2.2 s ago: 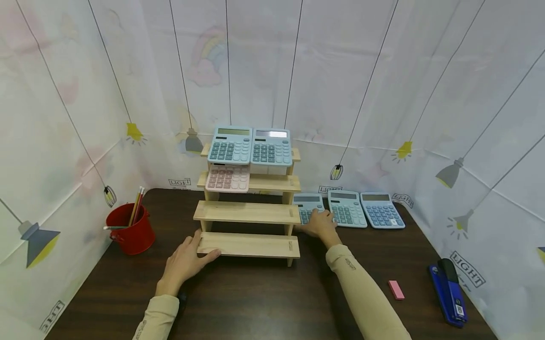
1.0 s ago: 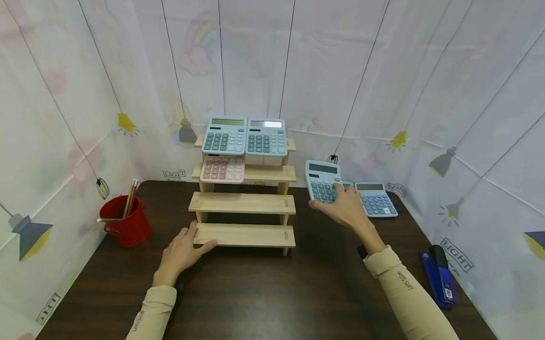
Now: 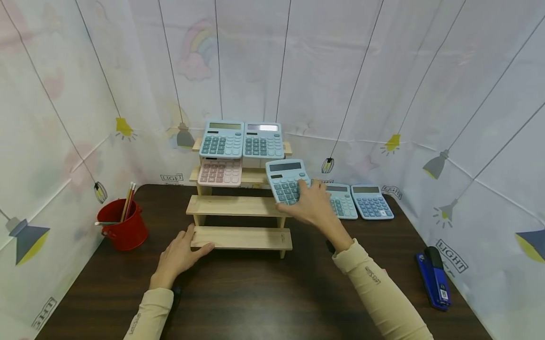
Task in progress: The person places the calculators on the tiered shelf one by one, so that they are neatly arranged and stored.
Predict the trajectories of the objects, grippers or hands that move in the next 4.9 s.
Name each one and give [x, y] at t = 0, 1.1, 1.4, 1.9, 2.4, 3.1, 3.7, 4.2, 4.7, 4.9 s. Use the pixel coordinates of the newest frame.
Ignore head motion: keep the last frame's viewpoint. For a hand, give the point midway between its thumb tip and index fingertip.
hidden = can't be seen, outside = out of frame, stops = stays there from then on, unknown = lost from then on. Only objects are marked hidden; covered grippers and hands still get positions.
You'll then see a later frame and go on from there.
light blue calculator with teal keys: [290, 181] [267, 179] [265, 177] [266, 176] [264, 176] [262, 170] stops
right hand: [297, 191] [275, 188] [272, 185] [273, 184] [272, 182] [271, 176] [298, 176] [342, 200] [344, 206] [343, 205]

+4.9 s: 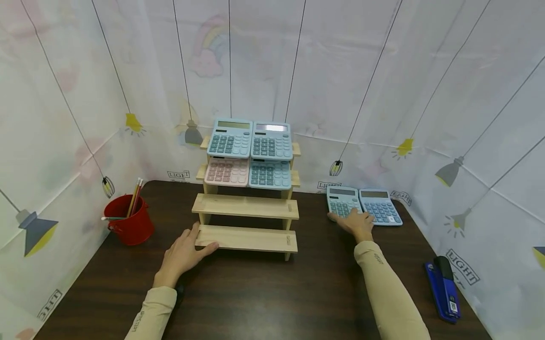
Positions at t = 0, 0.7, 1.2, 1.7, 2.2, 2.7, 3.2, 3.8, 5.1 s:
light blue calculator with teal keys: [344, 204] [344, 207] [342, 212] [343, 217] [341, 221] [333, 219] [315, 220] [301, 221] [269, 209]
right hand: [350, 209] [349, 216] [350, 221] [352, 226] [351, 231] [344, 232] [327, 234] [313, 236] [279, 225]

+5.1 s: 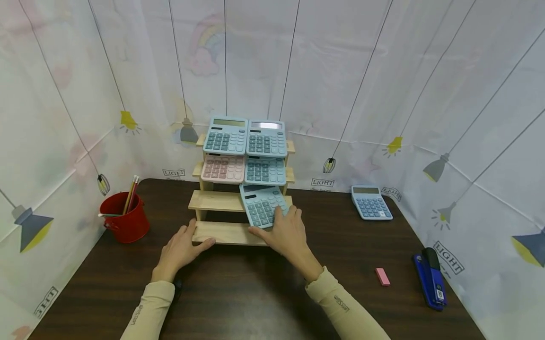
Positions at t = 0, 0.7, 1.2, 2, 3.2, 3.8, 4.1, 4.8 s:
light blue calculator with teal keys: [265, 205] [247, 202] [224, 200] [221, 197] stops
right hand: [274, 220] [263, 212] [240, 209] [251, 211] [374, 202] [375, 206] [373, 207] [368, 211]

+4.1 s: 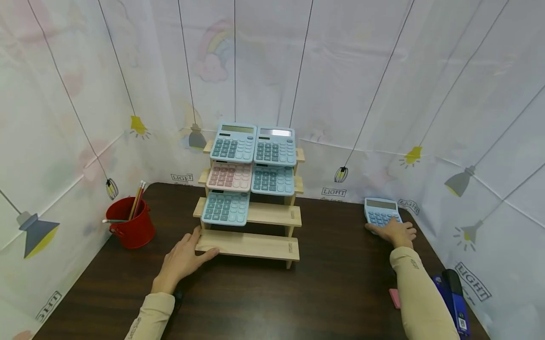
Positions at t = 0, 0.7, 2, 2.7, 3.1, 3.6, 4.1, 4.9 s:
blue calculator with blue keys: [383, 215] [377, 221] [326, 225] [300, 224] [287, 225] [278, 219] [272, 213] [268, 209]
right hand: [388, 219] [382, 224] [335, 229] [309, 231] [298, 232] [288, 224] [280, 217] [276, 214]

